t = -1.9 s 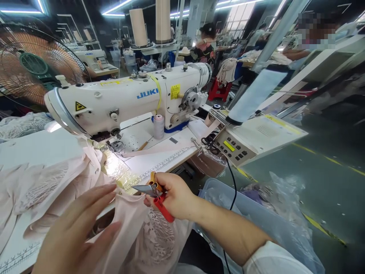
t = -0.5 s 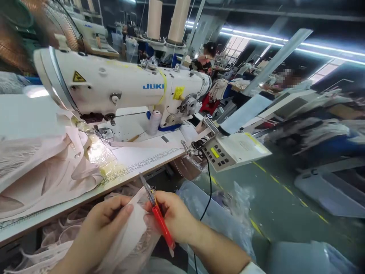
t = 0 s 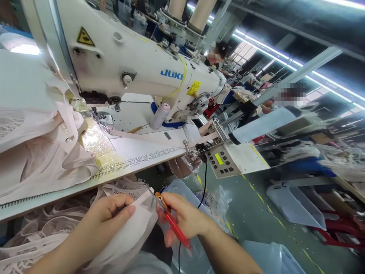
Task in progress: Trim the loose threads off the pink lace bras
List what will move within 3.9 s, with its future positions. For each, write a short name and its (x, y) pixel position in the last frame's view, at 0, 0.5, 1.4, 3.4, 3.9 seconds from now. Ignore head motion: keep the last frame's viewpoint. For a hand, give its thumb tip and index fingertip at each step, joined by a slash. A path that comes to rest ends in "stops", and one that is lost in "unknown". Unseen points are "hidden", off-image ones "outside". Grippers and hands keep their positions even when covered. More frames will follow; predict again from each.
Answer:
red and orange scissors: (166, 212) (170, 213) (170, 216) (208, 197) (203, 192)
pink lace bra: (131, 236) (125, 246) (121, 248) hidden outside
left hand: (139, 205)/(137, 219) (135, 206)/(127, 225) (135, 208)/(127, 222) unknown
right hand: (158, 254)/(166, 216) (168, 247)/(181, 213) (161, 239)/(179, 215) (172, 194)/(179, 200) (186, 190)/(190, 190)

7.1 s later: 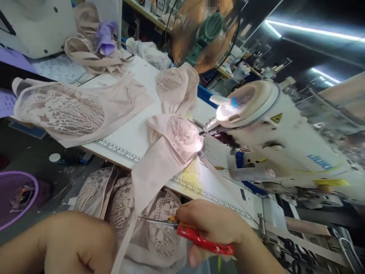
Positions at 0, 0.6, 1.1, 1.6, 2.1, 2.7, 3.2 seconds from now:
red and orange scissors: (182, 230) (176, 227) (170, 226) (176, 226) (207, 236) (222, 242) (217, 238)
pink lace bra: (149, 229) (134, 249) (132, 252) (152, 250) (171, 248) (191, 249) (193, 252)
right hand: (192, 244)/(194, 232) (179, 248)/(187, 233) (174, 240)/(182, 229) (168, 253)/(185, 231) (194, 241)/(205, 237) (210, 237)/(215, 235) (208, 234)/(213, 237)

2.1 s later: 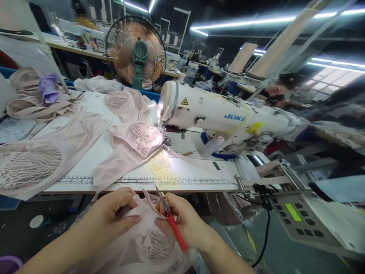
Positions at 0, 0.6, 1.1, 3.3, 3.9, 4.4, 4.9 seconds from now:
red and orange scissors: (169, 215) (185, 215) (182, 214) (233, 214) (214, 225) (212, 228) (217, 229)
pink lace bra: (143, 242) (159, 233) (161, 234) (197, 231) (196, 243) (193, 238) (194, 238)
left hand: (138, 212)/(136, 218) (149, 202)/(149, 207) (146, 196)/(142, 195) unknown
right hand: (159, 225)/(168, 217) (175, 216)/(177, 212) (172, 214)/(179, 214) (213, 212)/(215, 215) (203, 219)/(211, 223) (199, 222)/(208, 225) (205, 230)/(210, 228)

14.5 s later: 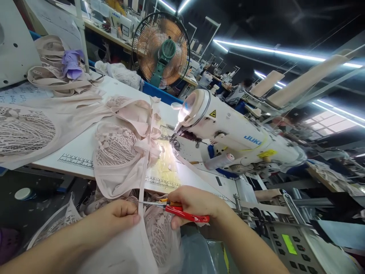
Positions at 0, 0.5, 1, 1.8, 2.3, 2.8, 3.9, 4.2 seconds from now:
red and orange scissors: (171, 208) (182, 216) (192, 230) (211, 231) (206, 221) (204, 219) (197, 219) (197, 225)
pink lace bra: (137, 247) (156, 241) (154, 239) (184, 239) (172, 229) (172, 228) (178, 233) (179, 246)
left hand: (146, 216)/(129, 227) (150, 209)/(148, 213) (150, 202)/(145, 189) (179, 200)/(172, 195) (170, 195)/(170, 200) (172, 197)/(171, 193) unknown
right hand: (168, 233)/(181, 212) (172, 251)/(174, 220) (175, 223)/(176, 225) (196, 221)/(198, 221) (191, 213)/(194, 217) (189, 210)/(191, 217) (186, 217)/(188, 218) (185, 229)/(187, 219)

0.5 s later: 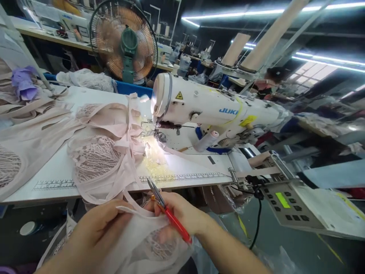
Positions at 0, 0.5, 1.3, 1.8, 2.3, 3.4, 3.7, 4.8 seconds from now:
red and orange scissors: (167, 211) (184, 219) (203, 214) (199, 205) (196, 204) (188, 207) (189, 212) (202, 215)
pink lace bra: (143, 244) (145, 241) (175, 231) (164, 225) (163, 224) (169, 227) (172, 239) (176, 226)
left hand: (133, 213)/(135, 217) (135, 206)/(130, 194) (163, 195)/(157, 192) (155, 192)/(157, 197) (158, 193)/(157, 190) unknown
right hand: (156, 250)/(162, 216) (166, 218)/(169, 219) (187, 209)/(190, 208) (183, 202)/(188, 205) (180, 201)/(184, 206) (176, 209)/(179, 209) (174, 222)/(178, 210) (186, 226)/(187, 215)

